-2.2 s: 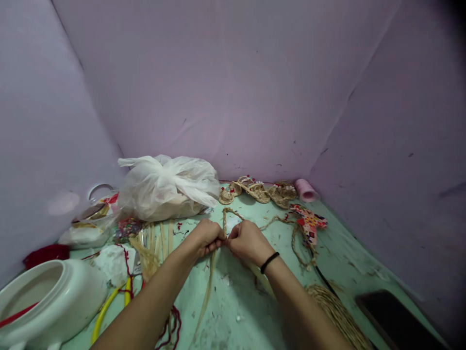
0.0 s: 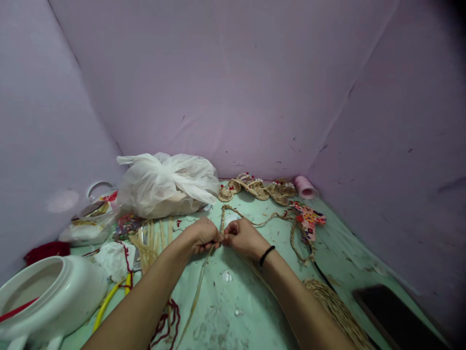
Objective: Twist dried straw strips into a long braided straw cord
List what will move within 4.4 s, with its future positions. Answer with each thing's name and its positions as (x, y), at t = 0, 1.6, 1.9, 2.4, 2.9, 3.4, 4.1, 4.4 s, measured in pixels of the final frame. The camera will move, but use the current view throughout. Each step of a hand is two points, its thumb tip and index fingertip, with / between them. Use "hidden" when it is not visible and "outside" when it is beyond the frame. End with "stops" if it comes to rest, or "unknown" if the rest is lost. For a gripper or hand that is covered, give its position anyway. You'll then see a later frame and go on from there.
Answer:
left hand: (219, 242)/(218, 246) (218, 240)/(213, 241) (217, 243)/(214, 247) (219, 253)/(220, 255) (217, 239)/(222, 238) (221, 243)/(219, 246) (221, 241)/(214, 244) (221, 244)/(214, 245)

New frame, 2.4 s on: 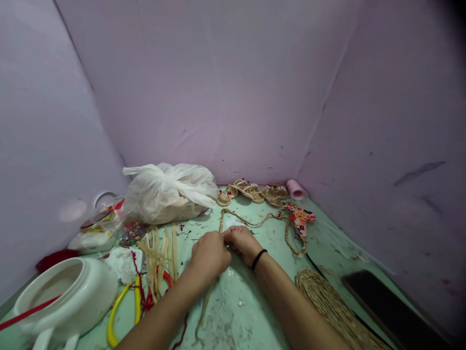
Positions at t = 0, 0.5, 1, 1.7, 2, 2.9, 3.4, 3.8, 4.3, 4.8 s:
left hand: (222, 252)/(222, 253) (219, 238)/(223, 238) (223, 243)/(221, 245) (223, 241)/(216, 243) (223, 243)/(217, 244) (218, 245)/(216, 251) (224, 248)/(223, 254) (219, 250)/(226, 244) (217, 232)/(212, 225) unknown
right hand: (226, 242)/(226, 240) (225, 241)/(225, 242) (230, 241)/(228, 245) (226, 249)/(223, 252) (230, 244)/(232, 252) (226, 245)/(230, 246) (226, 246)/(225, 246) stops

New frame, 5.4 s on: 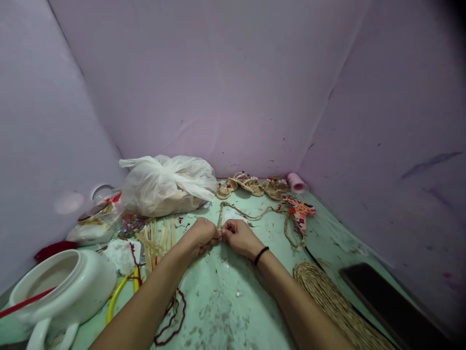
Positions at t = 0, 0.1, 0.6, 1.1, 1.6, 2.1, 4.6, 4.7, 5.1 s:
dried straw strip: hidden hidden hidden hidden hidden hidden (251, 203) (263, 223) (248, 248)
left hand: (218, 238)/(218, 240) (219, 238)/(218, 238) (221, 235)/(214, 236) (218, 238)/(214, 237) (212, 242)/(211, 247) (223, 246)/(221, 247) (222, 240)/(216, 242) stops
right hand: (223, 234)/(223, 237) (224, 234)/(223, 238) (226, 245)/(223, 251) (223, 235)/(222, 240) (221, 239)/(225, 243) (221, 240)/(221, 239) (222, 169)/(227, 170) (236, 192)/(240, 194) (232, 235)/(227, 236)

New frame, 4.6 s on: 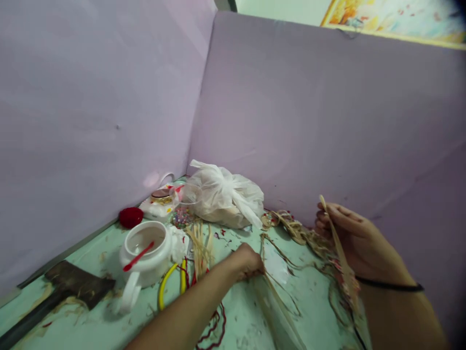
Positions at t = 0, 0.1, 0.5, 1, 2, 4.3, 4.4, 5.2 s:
braided straw cord: (262, 253) (262, 252) (270, 252) (270, 255) stops
dried straw strip: (342, 258) (344, 283) (296, 297) (296, 300) hidden hidden hidden hidden
right hand: (316, 212)/(312, 212) (315, 237)/(313, 239) (277, 272)/(272, 270) (274, 272)/(275, 277) (268, 274)/(266, 277) stops

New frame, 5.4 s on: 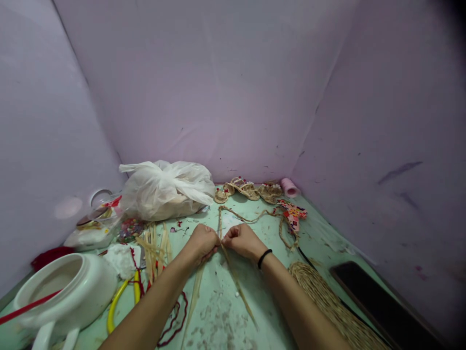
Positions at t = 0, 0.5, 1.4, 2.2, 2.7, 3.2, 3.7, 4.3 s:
right hand: (225, 244)/(227, 245) (221, 250)/(221, 255) (224, 245)/(227, 246) (225, 247)/(224, 247) (224, 248)/(222, 249) (226, 252)/(223, 257) (235, 239)/(234, 241) (223, 248)/(227, 250)

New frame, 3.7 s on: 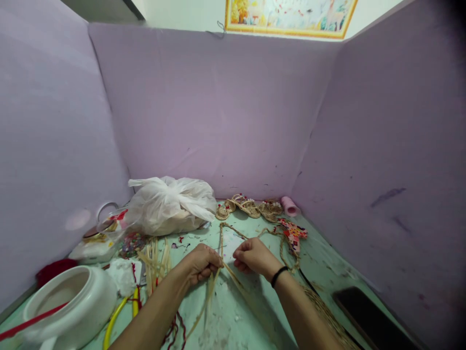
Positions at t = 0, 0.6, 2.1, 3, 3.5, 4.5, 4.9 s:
dried straw strip: hidden hidden (191, 290) (199, 294) (203, 289) (207, 286) hidden
left hand: (223, 265)/(217, 265) (220, 268)/(218, 271) (200, 281)/(199, 282) (210, 269)/(210, 271) (209, 261)/(210, 260) (225, 267)/(219, 269) (229, 264)/(222, 266)
right hand: (235, 257)/(235, 259) (224, 266)/(228, 269) (220, 265)/(223, 268) (229, 268)/(230, 270) stops

